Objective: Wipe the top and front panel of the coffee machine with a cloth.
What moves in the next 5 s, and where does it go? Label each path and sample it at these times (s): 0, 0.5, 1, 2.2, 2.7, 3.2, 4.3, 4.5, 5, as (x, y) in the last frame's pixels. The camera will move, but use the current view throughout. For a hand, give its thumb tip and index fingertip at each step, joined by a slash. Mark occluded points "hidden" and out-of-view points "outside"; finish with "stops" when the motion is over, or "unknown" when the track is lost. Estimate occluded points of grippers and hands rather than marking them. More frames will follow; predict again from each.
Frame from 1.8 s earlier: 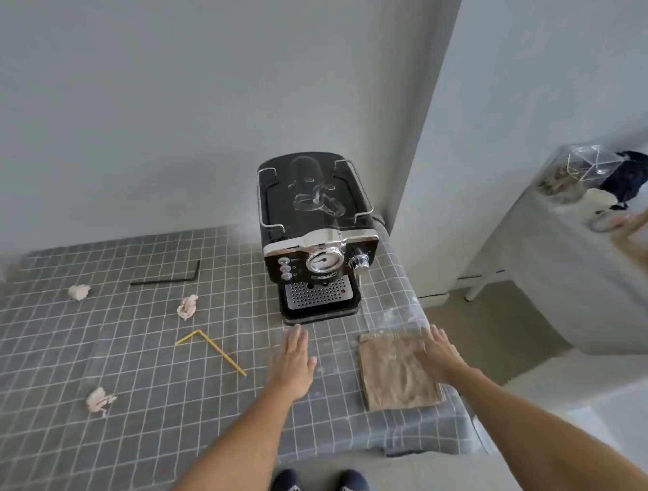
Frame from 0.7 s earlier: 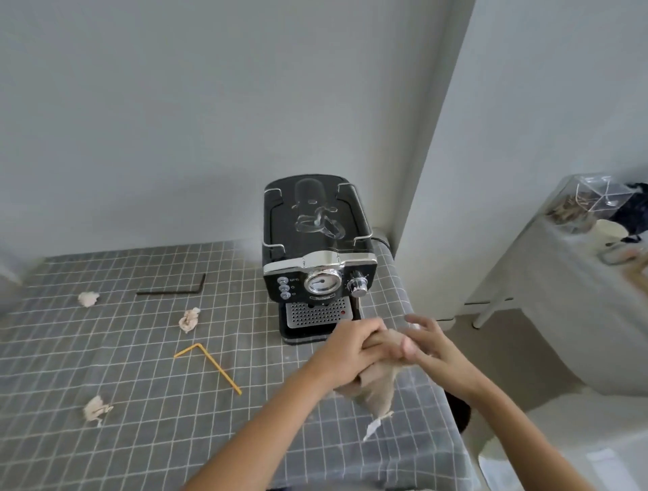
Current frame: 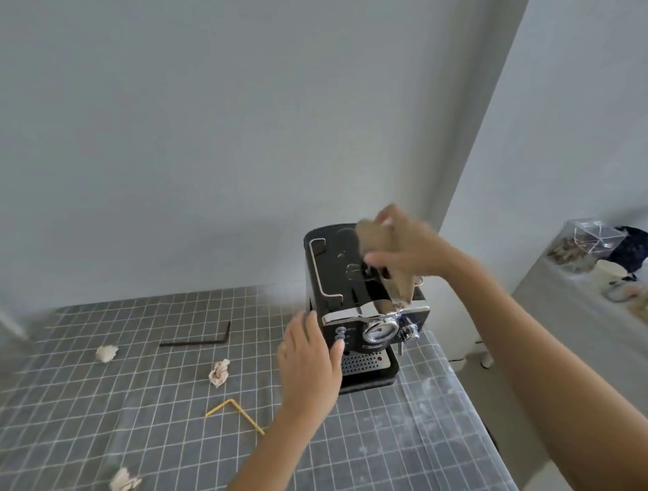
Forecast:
beige cloth: (387, 258) (374, 271) (374, 270) (377, 228) (378, 261) (382, 262) (371, 244) (368, 245) (388, 252)
left hand: (339, 338)/(312, 314) (352, 342)/(331, 311) (352, 346)/(328, 314) (358, 350)/(332, 311) (357, 343)/(330, 314) (358, 353)/(331, 312) (360, 352)/(333, 308) (359, 352)/(333, 305) (357, 362)/(334, 307)
right hand: (365, 257)/(377, 223) (330, 265)/(334, 247) (340, 263)/(347, 239) (387, 201)/(377, 207) (336, 250)/(336, 237) (346, 254)/(339, 240) (340, 234)/(334, 232) (340, 244)/(345, 228) (345, 240)/(342, 227)

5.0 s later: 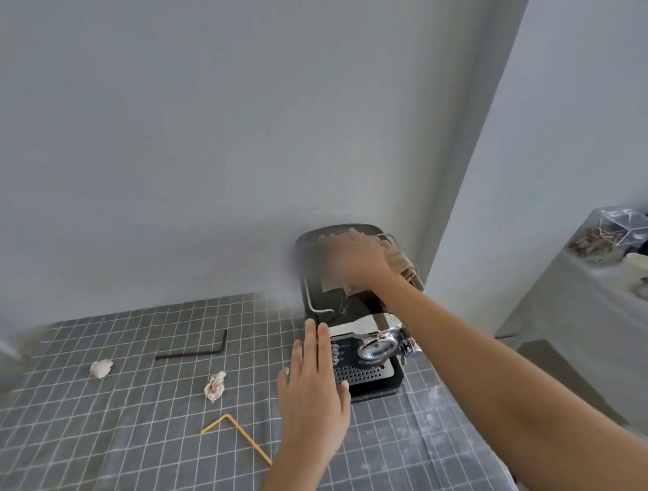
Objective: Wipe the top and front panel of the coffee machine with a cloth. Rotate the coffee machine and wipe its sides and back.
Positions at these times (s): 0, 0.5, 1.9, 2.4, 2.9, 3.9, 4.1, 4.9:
black espresso machine: (356, 314) (356, 314) (356, 314) (356, 314) (356, 314) (356, 313) (353, 310) (372, 320)
beige cloth: (383, 263) (397, 323) (376, 289) (393, 312) (427, 431) (451, 473) stops
left hand: (349, 391)/(322, 330) (352, 379)/(322, 320) (348, 389)/(324, 323) (346, 390)/(321, 324) (339, 387)/(321, 321) (304, 273)/(309, 272) (304, 253)/(314, 257) (351, 237)/(350, 247)
right hand: (336, 250)/(333, 234) (364, 329)/(354, 301) (355, 301)/(318, 301) (347, 314)/(339, 307) (428, 433)/(411, 421) (416, 267)/(413, 280) (418, 273)/(417, 287) (380, 320)/(378, 333)

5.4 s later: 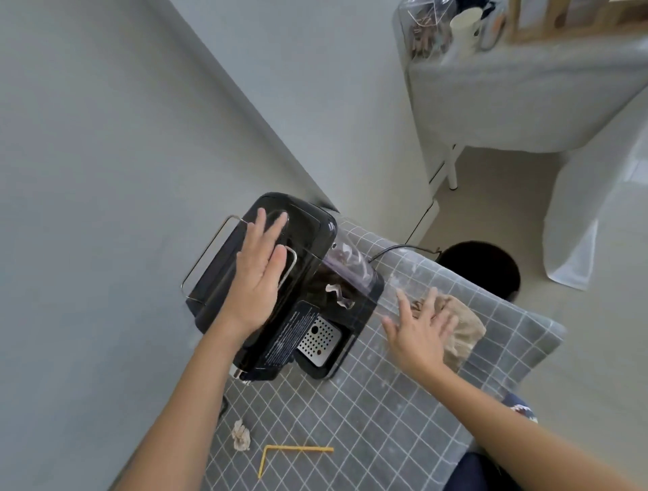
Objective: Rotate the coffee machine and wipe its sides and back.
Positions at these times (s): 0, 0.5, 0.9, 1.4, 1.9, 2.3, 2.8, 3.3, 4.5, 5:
beige cloth: (453, 329) (446, 314) (365, 287) (341, 245) (340, 249) (337, 256) (376, 305) (452, 336) (337, 290) (421, 354)
left hand: (282, 243)/(286, 212) (305, 253)/(310, 228) (305, 251)/(310, 229) (305, 251)/(312, 228) (304, 252)/(312, 228) (305, 251)/(312, 229) (304, 250)/(312, 229) (304, 250)/(310, 228) (296, 245)/(310, 227) (294, 244)/(309, 228)
right hand: (385, 312)/(400, 291) (421, 318)/(421, 306) (373, 255)/(363, 247) (351, 223)/(353, 208) (354, 229)/(340, 224) (351, 237)/(345, 224) (390, 275)/(376, 286) (392, 345)/(398, 317) (333, 300)/(340, 268) (378, 367)/(378, 333)

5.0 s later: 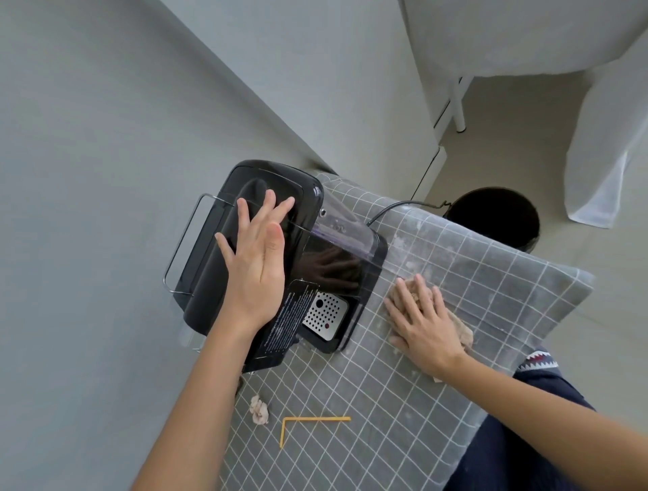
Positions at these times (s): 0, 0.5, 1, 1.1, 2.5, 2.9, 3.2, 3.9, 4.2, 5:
beige cloth: (435, 319) (304, 263) (299, 293) (311, 251) (349, 227) (365, 247) (372, 265) (359, 247) (386, 243) (347, 264)
right hand: (390, 337)/(388, 301) (299, 268)/(310, 230) (291, 310)/(293, 277) (302, 264)/(306, 233) (358, 208)/(339, 205) (365, 245)/(360, 234) (379, 226)/(363, 231) (366, 235)/(356, 224) (345, 198)/(333, 215) (327, 256)/(342, 227)

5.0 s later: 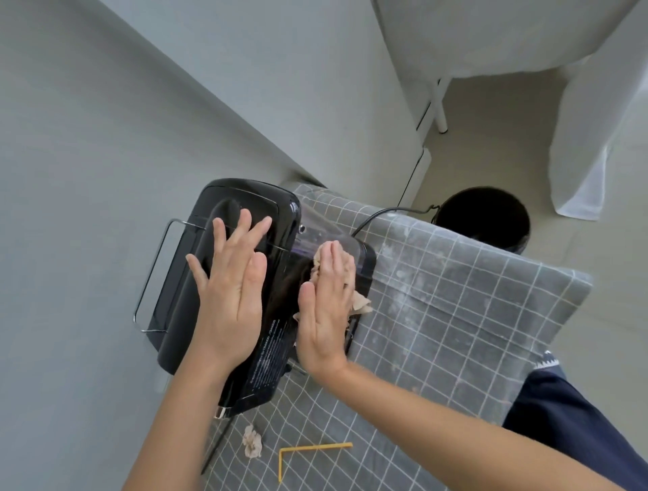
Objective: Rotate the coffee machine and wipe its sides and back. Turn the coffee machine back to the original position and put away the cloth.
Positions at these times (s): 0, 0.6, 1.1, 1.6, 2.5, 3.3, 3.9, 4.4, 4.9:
black espresso machine: (261, 294) (261, 294) (261, 294) (258, 307) (246, 292) (257, 284) (254, 278) stops
beige cloth: (336, 283) (331, 283) (415, 337) (408, 353) stops
left hand: (256, 253)/(272, 217) (255, 254)/(269, 216) (245, 253)/(254, 213) (121, 283)/(131, 273) (129, 338)/(130, 341) (145, 350)/(156, 350) outside outside outside
right hand: (313, 279)/(328, 244) (297, 278)/(312, 238) (364, 324)/(358, 313) (233, 319)/(240, 334) (185, 212)/(190, 225) (192, 209)/(212, 214) (75, 435)/(91, 425) (201, 467)/(206, 457) (263, 449)/(248, 445)

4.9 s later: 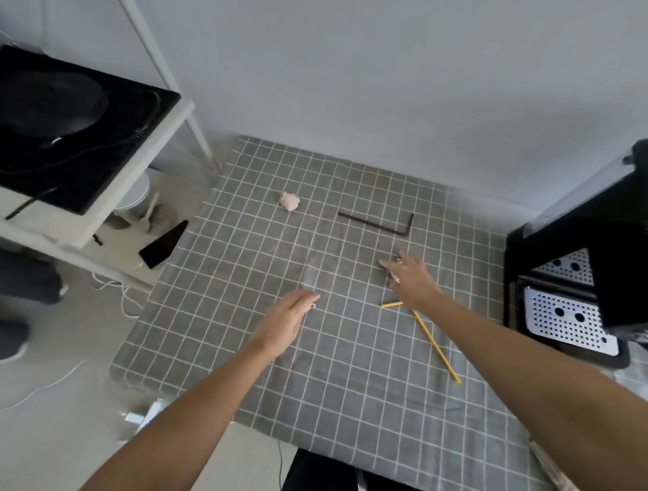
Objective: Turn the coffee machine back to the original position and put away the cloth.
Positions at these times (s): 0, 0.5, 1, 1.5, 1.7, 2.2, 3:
yellow bent straw: (427, 332) (432, 337) (415, 311) (456, 307) (481, 335) outside outside
black bent straw: (381, 227) (381, 227) (383, 222) (391, 225) (422, 250) outside hidden
crumpled tissue ball: (290, 201) (294, 199) (343, 208) (362, 215) (384, 244) hidden hidden
crumpled stained tissue: (396, 271) (417, 284) (441, 297) (466, 312) (493, 327) hidden hidden
left hand: (304, 310)/(316, 293) (311, 205)/(294, 183) (345, 209)/(346, 202) (360, 226)/(362, 224) (389, 261)/(385, 262) outside outside
right hand: (393, 281)/(381, 260) (410, 300)/(414, 299) (418, 312)/(424, 317) (459, 307)/(457, 304) (483, 323)/(477, 319) outside outside

